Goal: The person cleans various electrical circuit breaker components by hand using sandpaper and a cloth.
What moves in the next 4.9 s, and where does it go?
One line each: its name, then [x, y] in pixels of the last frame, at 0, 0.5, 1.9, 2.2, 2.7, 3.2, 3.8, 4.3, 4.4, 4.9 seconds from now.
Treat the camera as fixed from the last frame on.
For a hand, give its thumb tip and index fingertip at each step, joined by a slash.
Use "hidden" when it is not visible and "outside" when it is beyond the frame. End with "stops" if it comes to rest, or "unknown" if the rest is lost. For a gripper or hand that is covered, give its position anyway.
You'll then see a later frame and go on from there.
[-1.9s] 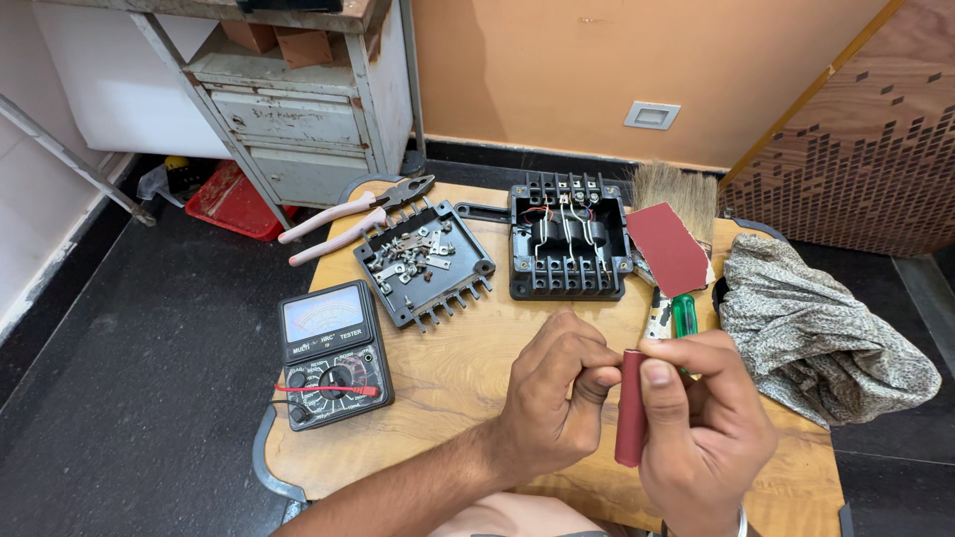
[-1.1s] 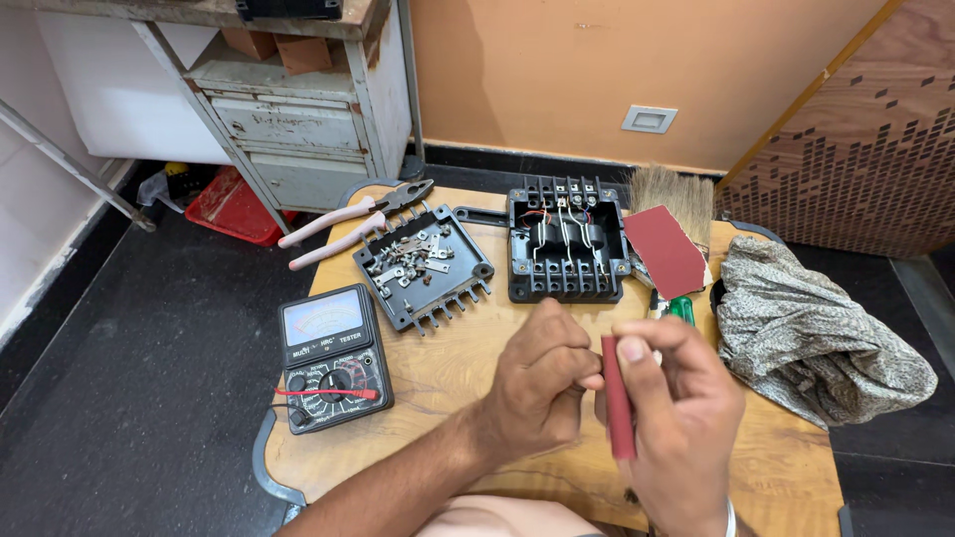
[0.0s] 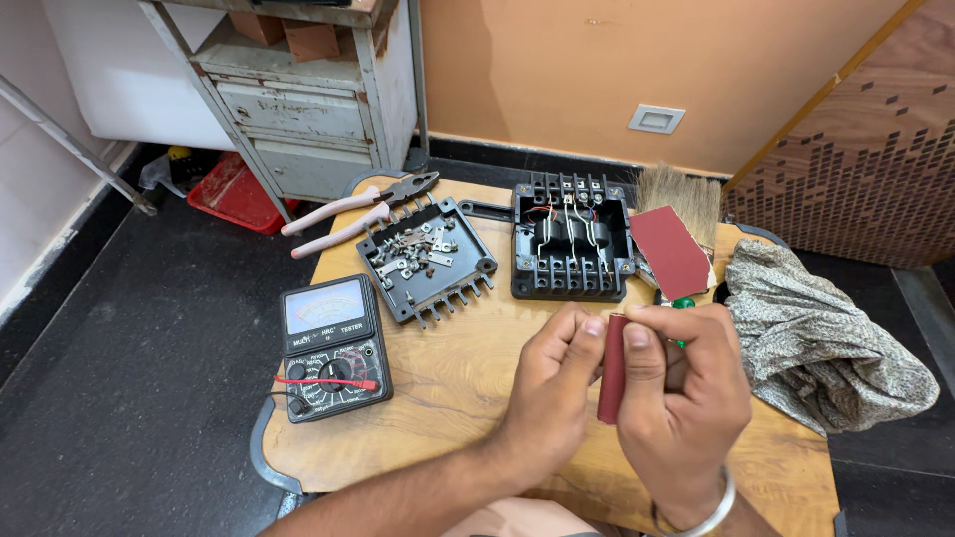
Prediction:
small folded red sandpaper piece: [612, 368] [635, 358] [717, 330] [646, 365] [584, 372] [586, 501] stops
grey patterned cloth: [821, 337] [821, 337] [821, 337] [821, 337] [821, 337] [821, 337] [832, 318] [759, 416] [751, 420] [864, 424]
small metal contact piece: hidden hidden [600, 334] [580, 327] [564, 336] [570, 339] hidden hidden hidden [699, 401]
left hand: [595, 326]/[604, 357] [614, 335]/[610, 365] [585, 317]/[592, 355] [569, 303]/[572, 355] [548, 318]/[562, 352] [560, 325]/[572, 358] [633, 357]/[635, 360] [690, 411]/[690, 421] [702, 422]/[699, 422] [694, 412]/[692, 410]
right hand: [637, 329]/[638, 319] [661, 315]/[656, 308] [719, 292]/[698, 285] [655, 323]/[642, 319] [571, 380]/[578, 359] [708, 334]/[722, 328] [805, 344]/[815, 333] [722, 430]/[710, 370] [757, 403]/[734, 366] [837, 358]/[811, 326]

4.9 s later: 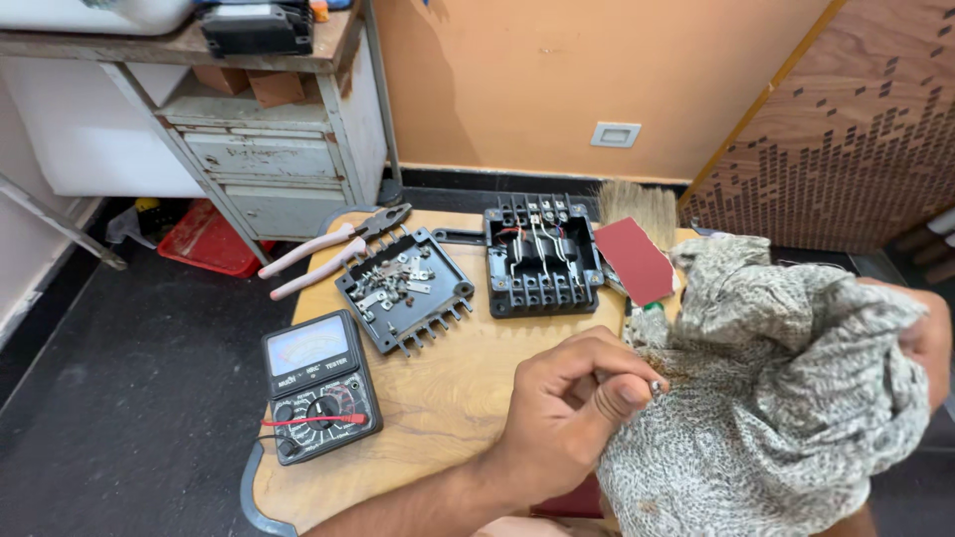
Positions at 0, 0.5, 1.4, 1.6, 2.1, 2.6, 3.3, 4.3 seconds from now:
small folded red sandpaper piece: [573, 503] [573, 503] [573, 503] [573, 503] [573, 503] [573, 503] [573, 503] [541, 326]
grey patterned cloth: [768, 388] [630, 394] [676, 366] [683, 375] [693, 369] [866, 406] [740, 363] [748, 368]
small metal contact piece: [655, 388] hidden hidden hidden hidden [635, 294] [531, 303] [499, 344]
left hand: [650, 398]/[651, 397] [639, 362]/[646, 360] [694, 344]/[687, 324] [695, 352]/[695, 324] [679, 326]/[674, 301] [606, 301]/[636, 308] [519, 311]/[529, 312] [492, 343]/[488, 336]
right hand: [776, 337]/[754, 309] [652, 365]/[658, 323] [716, 344]/[735, 316] [710, 337]/[724, 338] [728, 305]/[712, 292] [814, 273]/[822, 254] [704, 331]/[735, 294] [570, 329]/[578, 315]

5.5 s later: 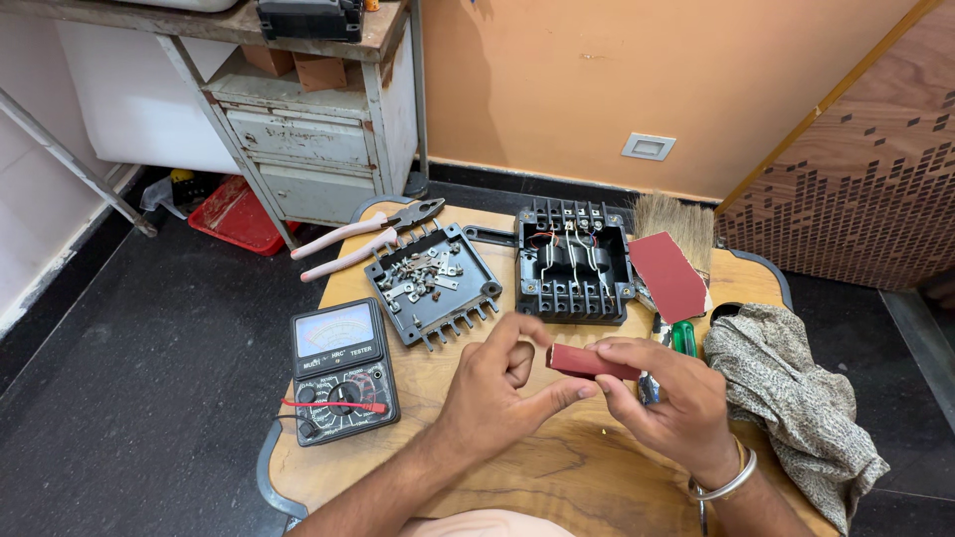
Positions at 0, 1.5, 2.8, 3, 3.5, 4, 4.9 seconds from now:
small folded red sandpaper piece: [592, 362] [581, 365] [627, 349] [591, 367] [605, 355] [626, 354] [642, 360]
left hand: [584, 386]/[556, 352] [569, 351]/[569, 384] [507, 295]/[563, 313] [509, 301]/[567, 300] [528, 317]/[564, 287] [594, 357]/[599, 344] [604, 375]/[601, 350]
right hand: [601, 377]/[611, 346] [589, 378]/[586, 360] [620, 354]/[615, 325] [571, 371]/[578, 344] [584, 366]/[591, 349] [602, 363]/[608, 348] [641, 384]/[680, 344]

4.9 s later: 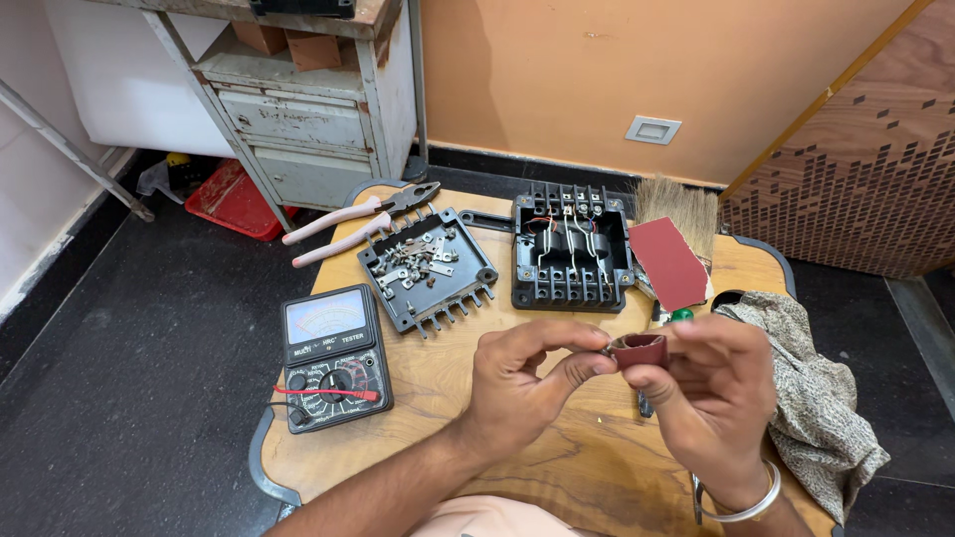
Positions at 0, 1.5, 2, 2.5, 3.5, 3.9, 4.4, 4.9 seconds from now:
small folded red sandpaper piece: [639, 352] [664, 373] [682, 390] [679, 387] [688, 394] [678, 394] [678, 378] [707, 389]
small metal contact piece: hidden [630, 364] [646, 385] [646, 378] [653, 383] [647, 372] [645, 360] [656, 359]
left hand: [603, 366]/[600, 341] [621, 379]/[634, 352] [635, 398]/[650, 368] [630, 382]/[643, 367] [642, 393]/[652, 377] [640, 386]/[650, 366] [639, 374]/[642, 359] [638, 375]/[647, 352]
right hand: [641, 375]/[682, 334] [651, 375]/[662, 361] [668, 388]/[680, 380] [666, 383]/[679, 373] [671, 384]/[686, 376] [657, 375]/[679, 376] [659, 374]/[678, 373] [684, 384]/[710, 376]

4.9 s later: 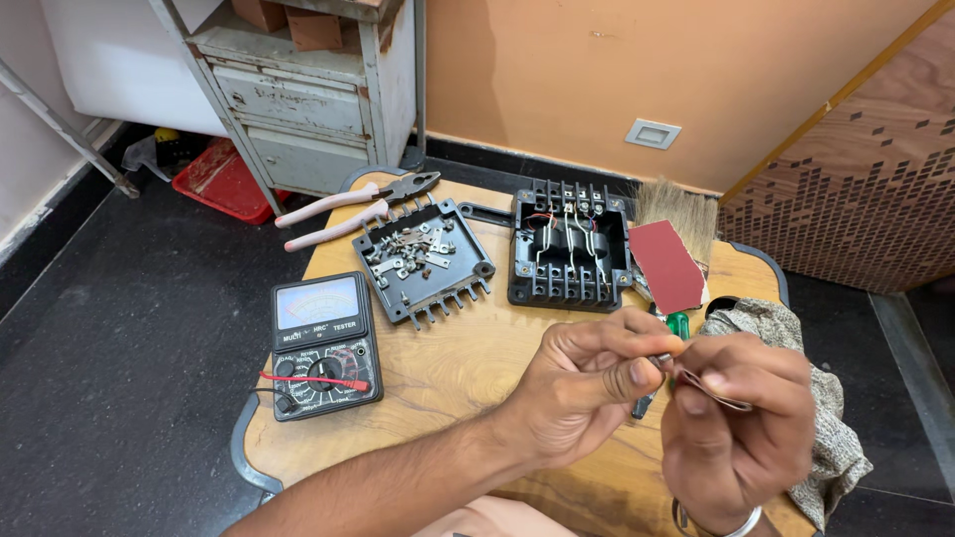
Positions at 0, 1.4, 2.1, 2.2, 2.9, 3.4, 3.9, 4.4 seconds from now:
small folded red sandpaper piece: [712, 391] [710, 399] [697, 397] [691, 393] [700, 388] [699, 387] [691, 389] [690, 391]
small metal contact piece: [662, 359] [670, 382] [661, 383] [657, 378] [667, 368] [668, 360] [669, 353] [669, 344]
left hand: [643, 374]/[653, 351] [660, 400]/[678, 374] [650, 403]/[664, 380] [647, 394]/[660, 375] [646, 377]/[672, 360] [647, 368]/[678, 357] [646, 369]/[674, 357] [640, 356]/[667, 341]
right hand: [689, 385]/[715, 378] [697, 398]/[721, 383] [686, 389]/[714, 382] [679, 384]/[701, 376] [682, 387]/[728, 386] [682, 383]/[727, 388] [671, 391]/[721, 388] [687, 390]/[736, 397]

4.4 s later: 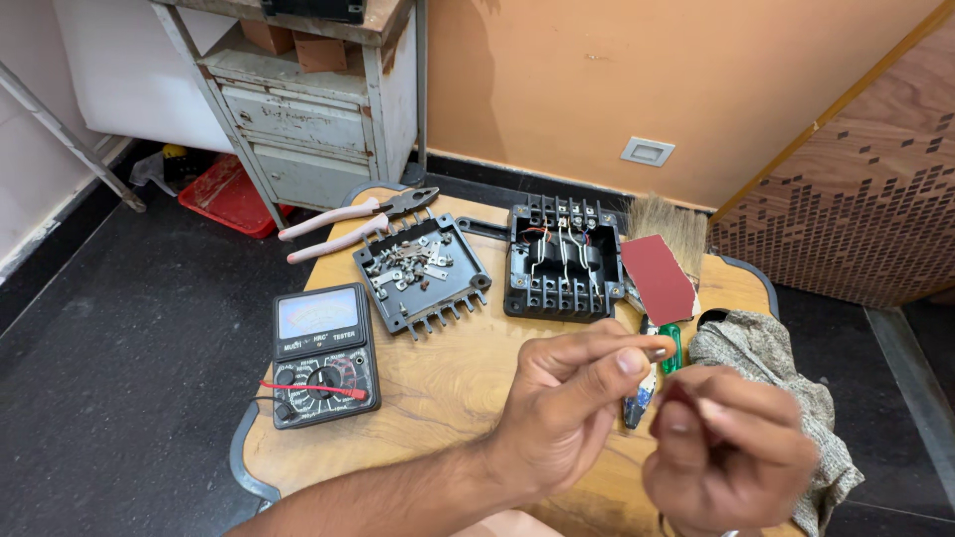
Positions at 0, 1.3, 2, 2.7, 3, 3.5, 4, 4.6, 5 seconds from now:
small folded red sandpaper piece: [679, 398] [682, 395] [674, 370] [686, 391] [677, 394] [681, 397] [670, 403] [661, 399] [662, 398]
small metal contact piece: [658, 352] [657, 358] [647, 341] hidden hidden hidden [639, 369] [640, 365] hidden
left hand: [630, 363]/[656, 349] [638, 383]/[653, 372] [634, 355]/[640, 362] [634, 390]/[648, 372] [631, 384]/[648, 366] [640, 395]/[639, 379] [624, 379]/[638, 367] [626, 371]/[646, 370] [623, 372]/[635, 371]
right hand: [676, 398]/[722, 404] [676, 387]/[707, 377] [674, 368]/[699, 360] [671, 382]/[690, 375] [666, 379]/[691, 372] [666, 379]/[689, 371] [657, 385]/[677, 378] [642, 376]/[672, 378] [646, 381]/[675, 381]

